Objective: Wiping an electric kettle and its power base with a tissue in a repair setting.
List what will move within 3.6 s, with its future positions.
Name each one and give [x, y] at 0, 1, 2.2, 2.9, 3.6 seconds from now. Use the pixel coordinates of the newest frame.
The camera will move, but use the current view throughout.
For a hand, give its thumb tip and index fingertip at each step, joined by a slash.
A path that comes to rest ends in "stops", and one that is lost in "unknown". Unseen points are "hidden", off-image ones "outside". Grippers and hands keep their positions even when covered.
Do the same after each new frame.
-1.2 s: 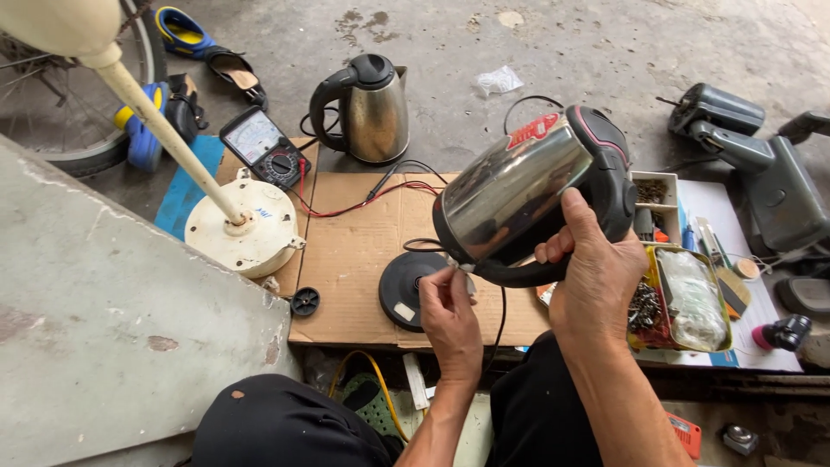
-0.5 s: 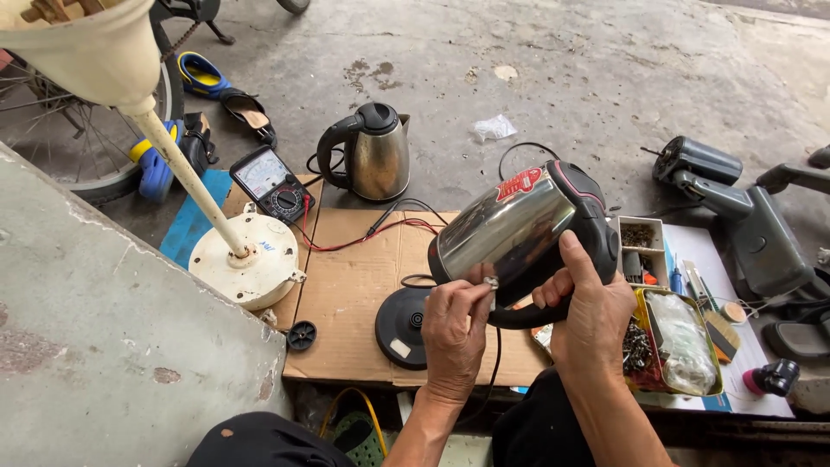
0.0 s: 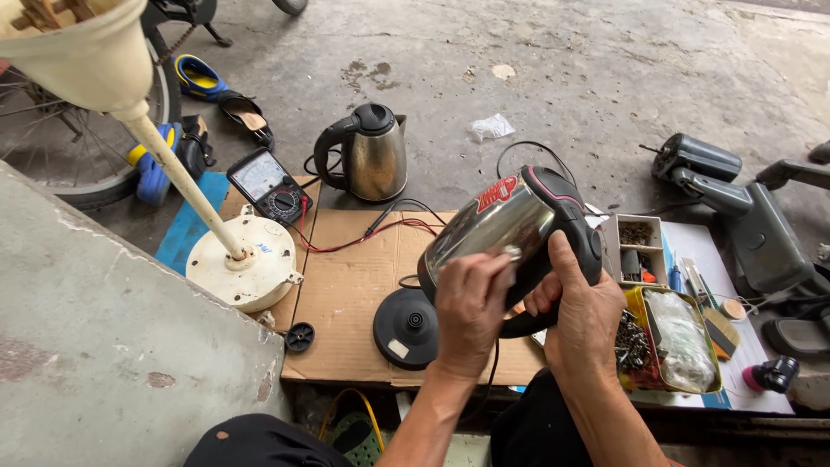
steel electric kettle with red sticker: [508, 249] [517, 248] [522, 249] [526, 260] [517, 264]
small crumpled white tissue: [510, 256] [470, 274] [441, 255] [488, 207] [431, 252]
left hand: [511, 264]/[510, 259] [470, 277]/[469, 270] [437, 259]/[436, 257] [486, 211]/[482, 206] [425, 243]/[423, 242]
right hand: [554, 234]/[555, 280] [567, 232]/[567, 275] [560, 243]/[568, 289] [542, 253]/[560, 301] [555, 262]/[568, 296]

